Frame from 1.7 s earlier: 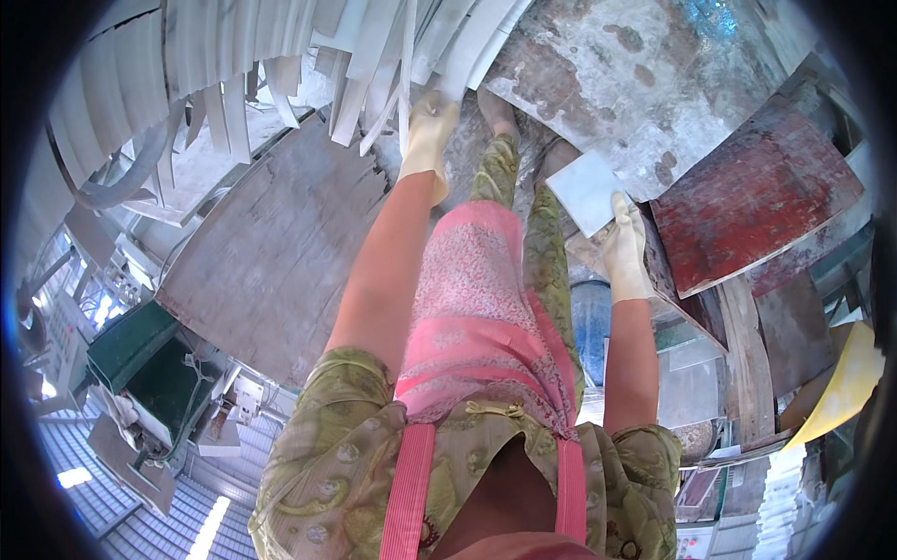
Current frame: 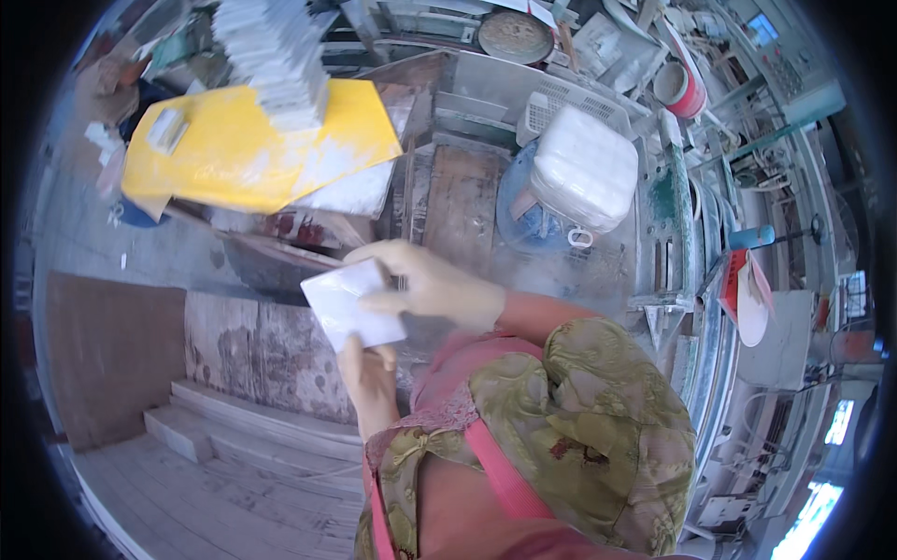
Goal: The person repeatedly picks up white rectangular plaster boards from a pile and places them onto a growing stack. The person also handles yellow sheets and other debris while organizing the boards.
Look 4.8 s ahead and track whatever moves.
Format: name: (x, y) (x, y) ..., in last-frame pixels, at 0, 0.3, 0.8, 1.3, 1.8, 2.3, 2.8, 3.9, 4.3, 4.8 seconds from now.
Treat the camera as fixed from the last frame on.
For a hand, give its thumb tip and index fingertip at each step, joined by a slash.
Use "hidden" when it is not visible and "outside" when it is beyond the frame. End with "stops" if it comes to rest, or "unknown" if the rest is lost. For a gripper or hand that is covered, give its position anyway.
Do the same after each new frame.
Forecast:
white square tile: (353, 305) (451, 146) (420, 19) (382, 29) (353, 105) (338, 146) (307, 173) (297, 179) stops
small stack of white tiles: hidden hidden (545, 24) (519, 20) (519, 14) (467, 22) (369, 114) (365, 149) (339, 172) (332, 181)
left hand: (346, 335)/(357, 314) (420, 141)/(429, 139) (414, 19)/(412, 23) (376, 34)/(370, 36) (346, 119)/(343, 120) (331, 156)/(336, 155) (313, 173)/(306, 179) (335, 132)/(341, 141) (320, 155)/(320, 172) (329, 161)/(327, 191)
right hand: (366, 314)/(342, 268) (549, 46)/(553, 48) (543, 28)/(550, 18) (519, 29)/(513, 5) (521, 24)/(519, 2) (472, 30)/(449, 19) (383, 122)/(333, 109) (392, 161)/(322, 136) (441, 54)/(423, 46) (518, 20)/(509, 1)

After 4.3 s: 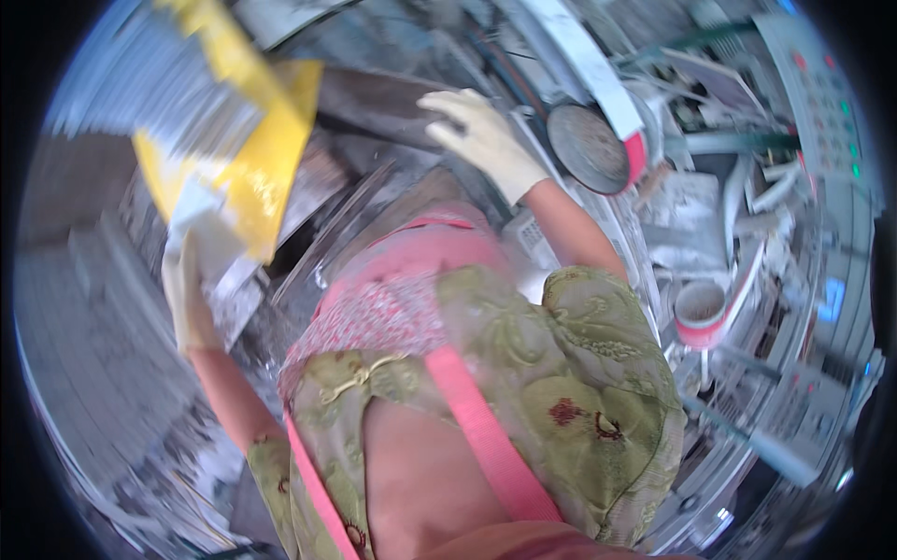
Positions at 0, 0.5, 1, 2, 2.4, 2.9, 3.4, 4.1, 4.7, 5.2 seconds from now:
small stack of white tiles: (213, 245) (212, 239) (219, 254) (243, 227) (250, 220) (229, 225) (228, 228) (238, 222) (247, 226) (253, 217)
white marble tile pair: (624, 119) (640, 120) (622, 89) (207, 211) hidden hidden hidden hidden hidden hidden
white marble tile pair: hidden hidden hidden (596, 60) (596, 60) (596, 60) (590, 43) (513, 47) (240, 192) hidden
left hand: (191, 233)/(202, 228) (207, 230)/(209, 241) (209, 240)/(215, 240) (226, 207)/(251, 230) (258, 186)/(227, 214) (218, 219)/(209, 226) (217, 225)/(208, 231) (239, 213)/(231, 208) (223, 201)/(239, 209) (241, 193)/(222, 216)
right hand: (438, 139)/(429, 108) (617, 137)/(630, 108) (600, 115)/(605, 82) (240, 212)/(245, 188) (318, 202)/(303, 163) (591, 100)/(603, 64) (580, 61)/(578, 31) (520, 28)/(507, 24) (251, 228)/(237, 184) (289, 211)/(228, 164)

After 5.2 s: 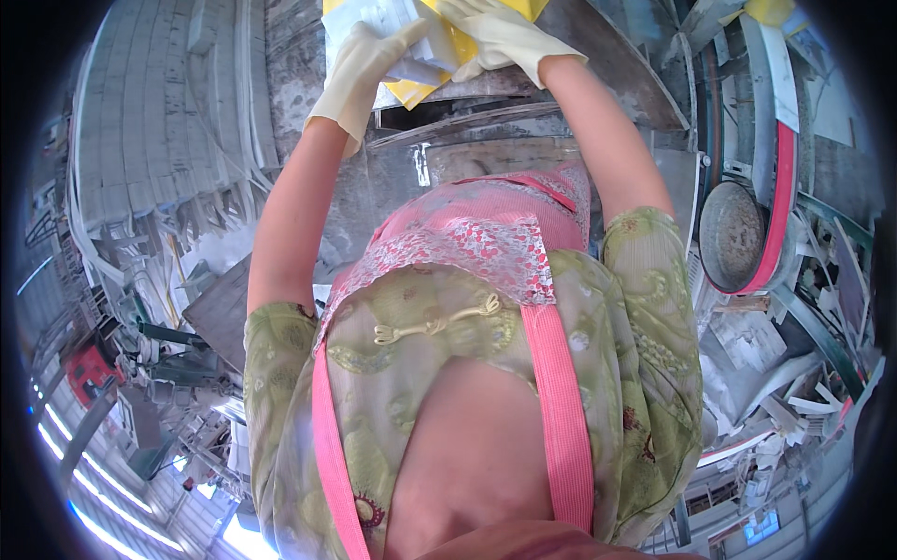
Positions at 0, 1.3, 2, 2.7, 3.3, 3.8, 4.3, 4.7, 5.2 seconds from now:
small stack of white tiles: (418, 56) (404, 45) (384, 52) (409, 47) (419, 42) outside (428, 29) stops
white marble tile pair: (786, 109) (786, 109) (783, 124) (780, 86) (617, 25) (457, 0) hidden hidden hidden
left hand: (425, 27)/(386, 37) (405, 24)/(369, 26) (380, 28)/(341, 35) (407, 26)/(374, 26) (431, 24)/(370, 35) (453, 22)/(409, 18) (432, 68)/(426, 42) (382, 44)/(342, 16) (379, 43)/(350, 17)
right hand: (457, 74)/outside (772, 131)/(795, 124) (757, 134)/(775, 108) (767, 93)/(774, 69) (649, 25)/(637, 26) (464, 16)/(469, 7) (430, 30)/outside (430, 36)/outside (420, 41)/outside

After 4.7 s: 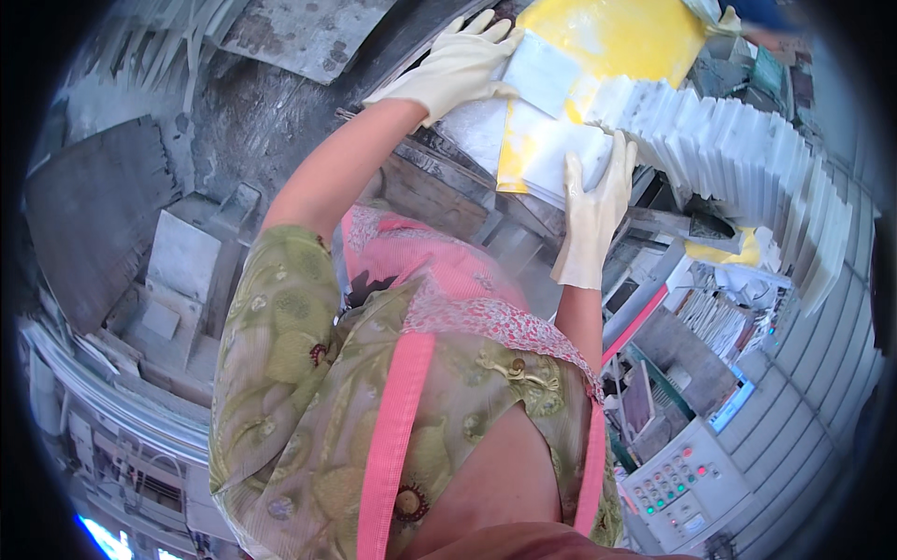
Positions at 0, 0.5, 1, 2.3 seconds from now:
left hand: (510, 92)/(515, 30) (505, 85)/(516, 39) (503, 77)/(511, 41) (530, 106)/(534, 39)
right hand: (566, 159)/(620, 132) (558, 154)/(611, 131) (556, 143)/(609, 128) (554, 139)/(603, 126)

